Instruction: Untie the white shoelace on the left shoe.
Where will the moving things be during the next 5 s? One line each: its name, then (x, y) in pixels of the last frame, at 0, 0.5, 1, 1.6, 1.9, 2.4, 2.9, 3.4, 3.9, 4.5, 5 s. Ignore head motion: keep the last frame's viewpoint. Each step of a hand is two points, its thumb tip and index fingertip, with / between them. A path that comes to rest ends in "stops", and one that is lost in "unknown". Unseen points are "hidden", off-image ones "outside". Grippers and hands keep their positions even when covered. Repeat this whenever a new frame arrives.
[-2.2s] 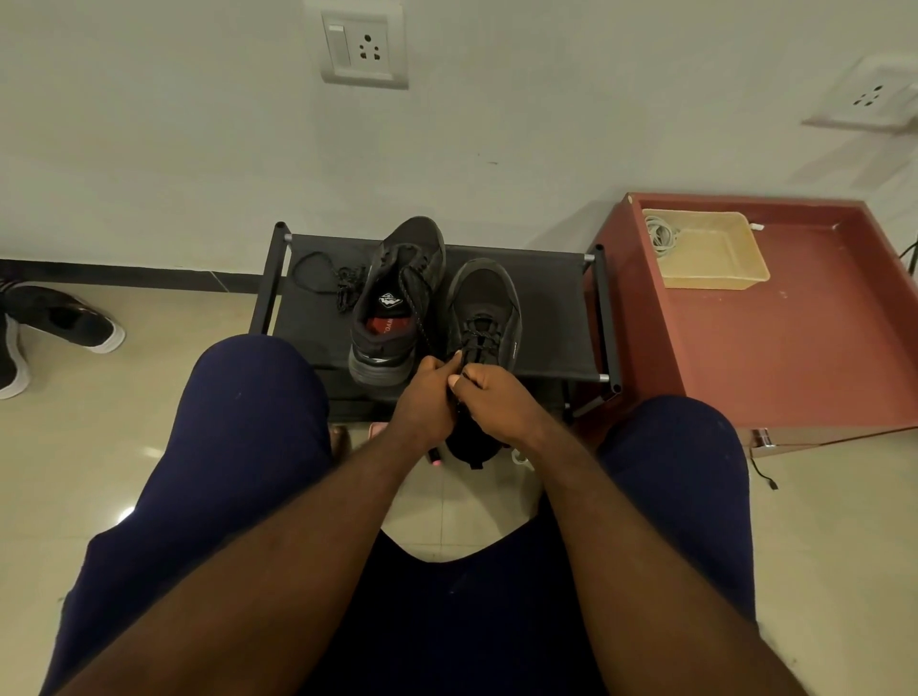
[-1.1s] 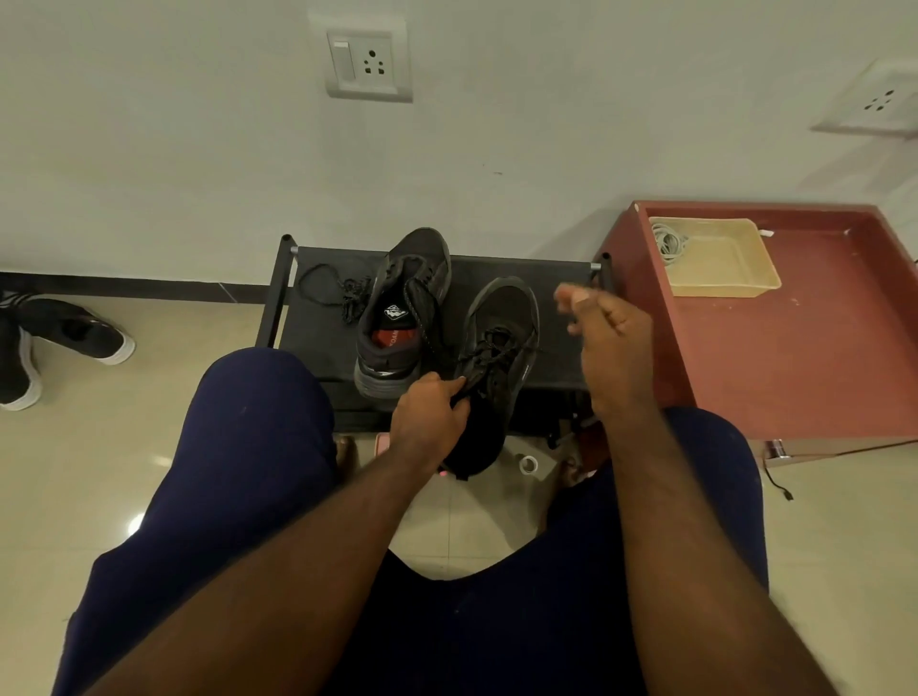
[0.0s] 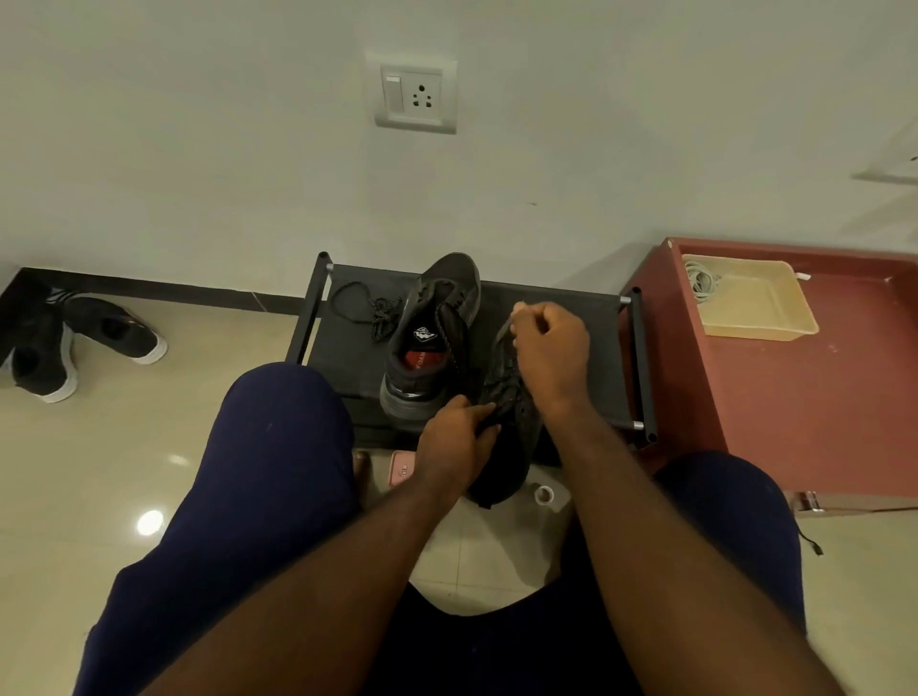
black sneaker: (508, 409) (510, 410) (518, 401) (521, 403) (522, 397) (523, 397) (523, 397) (521, 398) (521, 399) stops
black shoelace: (505, 359) (479, 340) (530, 372) (534, 386) (536, 382) stops
left hand: (495, 424)/(493, 404) (497, 418)/(495, 398) (493, 408)/(488, 395) (523, 431)/(516, 398) (529, 424)/(520, 383) (518, 414)/(520, 386) (514, 407)/(525, 388) (513, 407)/(524, 388) (510, 408)/(521, 392) (508, 408)/(524, 397) (503, 404)/(519, 395)
right hand: (522, 306)/(514, 331) (472, 303)/(470, 303) (605, 377)/(626, 358) (553, 412)/(540, 407) (552, 415)/(550, 384) (546, 417)/(548, 390) (557, 395)/(560, 379) (546, 398)/(556, 372) stops

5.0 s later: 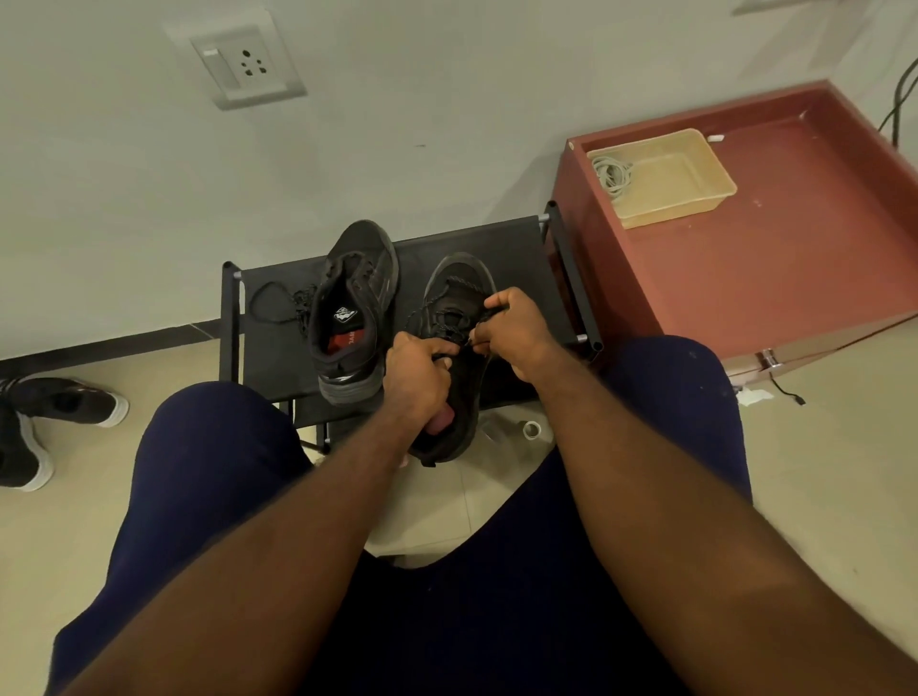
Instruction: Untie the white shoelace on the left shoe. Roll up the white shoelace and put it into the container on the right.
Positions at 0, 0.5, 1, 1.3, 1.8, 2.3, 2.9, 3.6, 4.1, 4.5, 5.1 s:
black shoelace: (465, 321) (467, 319) (467, 325) (466, 326) (464, 323) (460, 324) (452, 316) (437, 307) (437, 296) (459, 221) (462, 305)
left hand: (442, 359)/(456, 346) (446, 353)/(451, 343) (448, 353)/(454, 343) (456, 349)/(457, 345) (450, 343)/(448, 338) (451, 343)/(450, 338) (447, 334)/(445, 341) (424, 268)/(421, 294) (425, 270)/(433, 298) (412, 164)/(434, 187) (414, 298)/(417, 306)
right hand: (475, 342)/(485, 309) (480, 338)/(487, 309) (480, 336)/(487, 310) (479, 336)/(486, 311) (474, 335)/(483, 310) (475, 340)/(481, 317) (451, 340)/(462, 314) (437, 352)/(458, 313) (421, 362)/(452, 310) (424, 362)/(464, 304) (491, 289)/(477, 293)

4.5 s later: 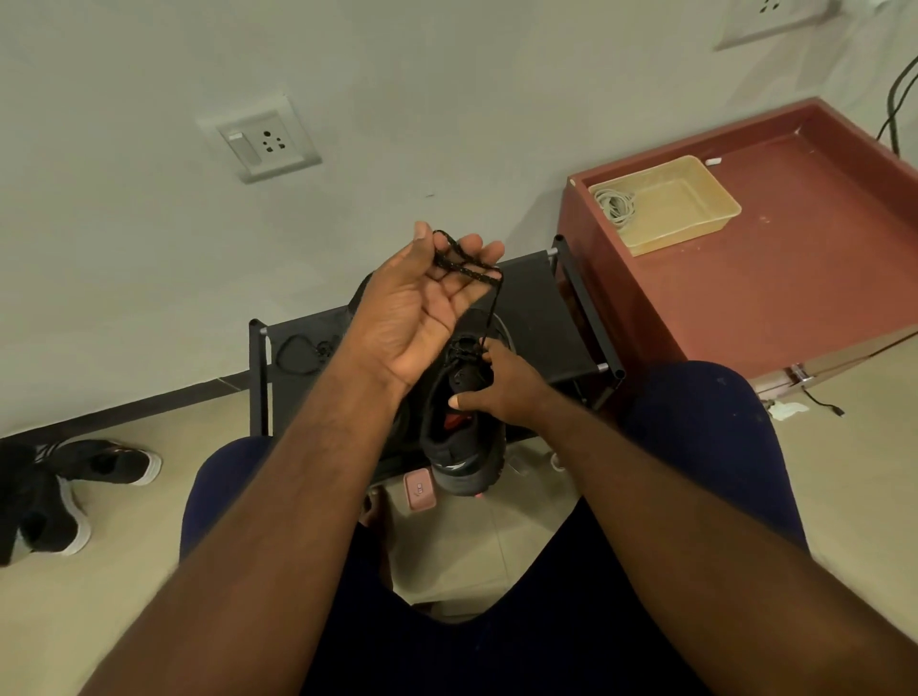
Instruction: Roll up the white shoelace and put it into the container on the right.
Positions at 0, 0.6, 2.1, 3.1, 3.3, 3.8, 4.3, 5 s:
black sneaker: (466, 405) (468, 400) (471, 392) (470, 394) (470, 392) (468, 386) (466, 393) (466, 393)
black shoelace: (476, 273) (482, 346) (467, 370) (469, 375) (467, 370) (460, 354) (462, 343) (426, 369)
left hand: (428, 224)/(451, 245) (435, 343)/(438, 350) (452, 380)/(450, 400) (454, 386)/(449, 410) (449, 384)/(451, 398) (438, 368)/(449, 368) (448, 346)/(463, 334) (365, 336)/(377, 331)
right hand: (448, 405)/(483, 343) (509, 328)/(495, 333) (491, 374)/(499, 384) (489, 384)/(492, 391) (487, 376)/(490, 388) (494, 368)/(479, 358) (477, 340)/(471, 315) (470, 387)/(458, 386)

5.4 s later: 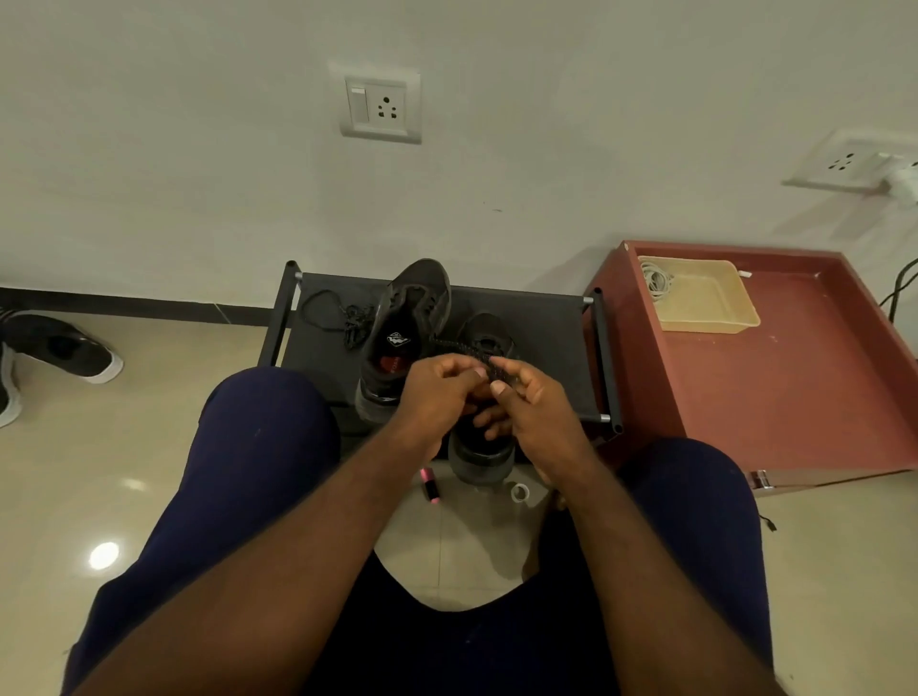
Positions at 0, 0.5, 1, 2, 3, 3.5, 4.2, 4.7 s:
black shoelace: (480, 362) (481, 367) (471, 361) (473, 368) (478, 373) (478, 370) (511, 369) (495, 386)
left hand: (480, 372)/(488, 372) (463, 345)/(470, 357) (452, 358)/(451, 356) (464, 385)/(463, 375) (483, 394)/(481, 400) (474, 394)/(468, 414) (467, 391)/(467, 378) (468, 387)/(463, 372)
right hand: (497, 383)/(486, 365) (496, 386)/(485, 387) (465, 389)/(478, 410) (488, 421)/(479, 395) (492, 404)/(485, 411) (490, 394)/(491, 413) (539, 359)/(542, 373) (509, 426)/(515, 439)

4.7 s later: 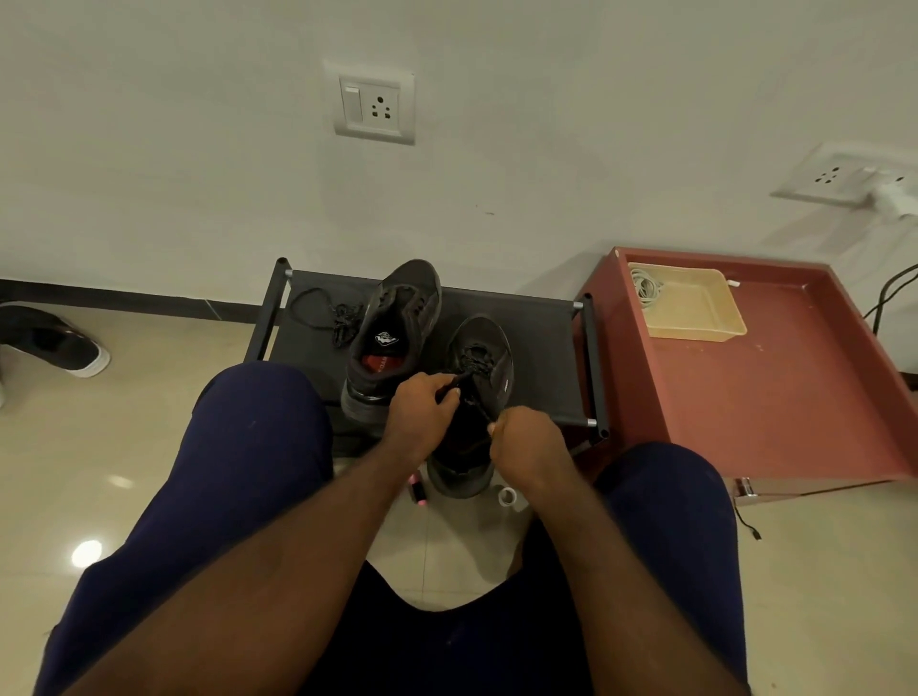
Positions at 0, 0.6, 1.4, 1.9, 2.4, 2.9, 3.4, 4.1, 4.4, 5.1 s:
black shoelace: (480, 387) (491, 401) (468, 380) (484, 398) (508, 372) (485, 383) (480, 377) (468, 371) (471, 370) (476, 381)
left hand: (454, 387)/(450, 373) (454, 385)/(452, 376) (450, 385)/(445, 402) (456, 377)/(456, 383) (508, 379)/(517, 362) (487, 410)/(486, 412) (470, 386)/(465, 336) (457, 386)/(464, 404) (465, 385)/(469, 398) (482, 390)/(481, 395)
right hand: (493, 427)/(500, 440) (532, 381)/(538, 407) (467, 408)/(472, 437) (517, 391)/(514, 376) (517, 365)/(495, 345) (516, 370)/(488, 387) (500, 380)/(510, 376) (482, 381)/(503, 361) (492, 383)/(489, 385) (494, 401)/(491, 395)

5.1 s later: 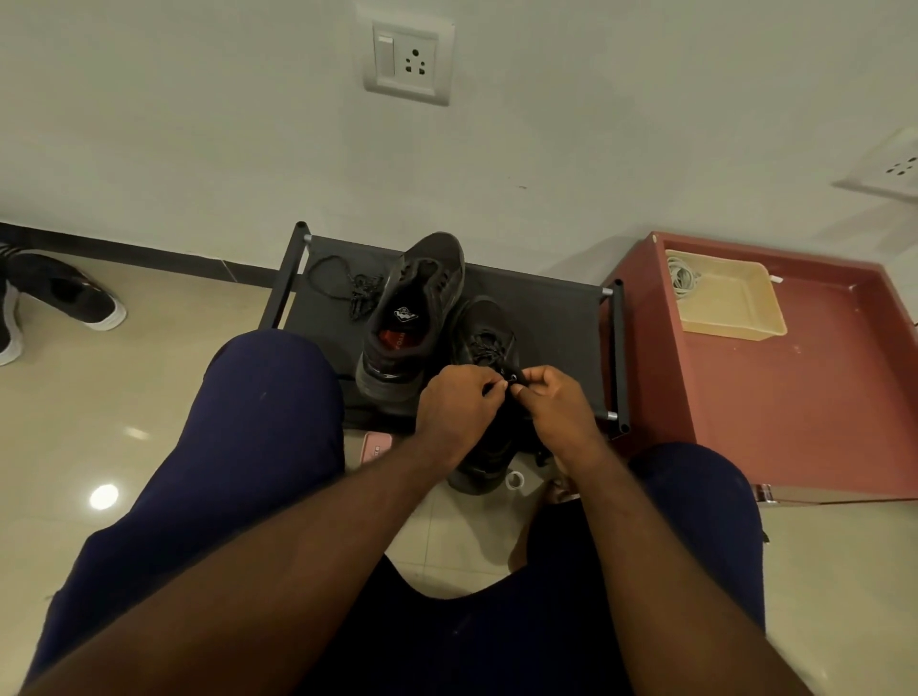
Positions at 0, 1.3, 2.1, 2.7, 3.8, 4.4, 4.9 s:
black shoelace: (498, 366) (495, 366) (497, 359) (507, 368) (514, 351) (563, 349) (528, 364)
left hand: (504, 376)/(502, 380) (503, 379)/(495, 389) (511, 371)/(500, 381) (509, 369)/(496, 384) (499, 372)/(480, 341) (502, 369)/(486, 338) (460, 349)/(467, 331)
right hand: (515, 388)/(512, 381) (513, 391)/(507, 384) (521, 369)/(512, 373) (531, 387)/(521, 401) (543, 358)/(540, 373) (590, 336)/(591, 355) (559, 367)/(552, 382)

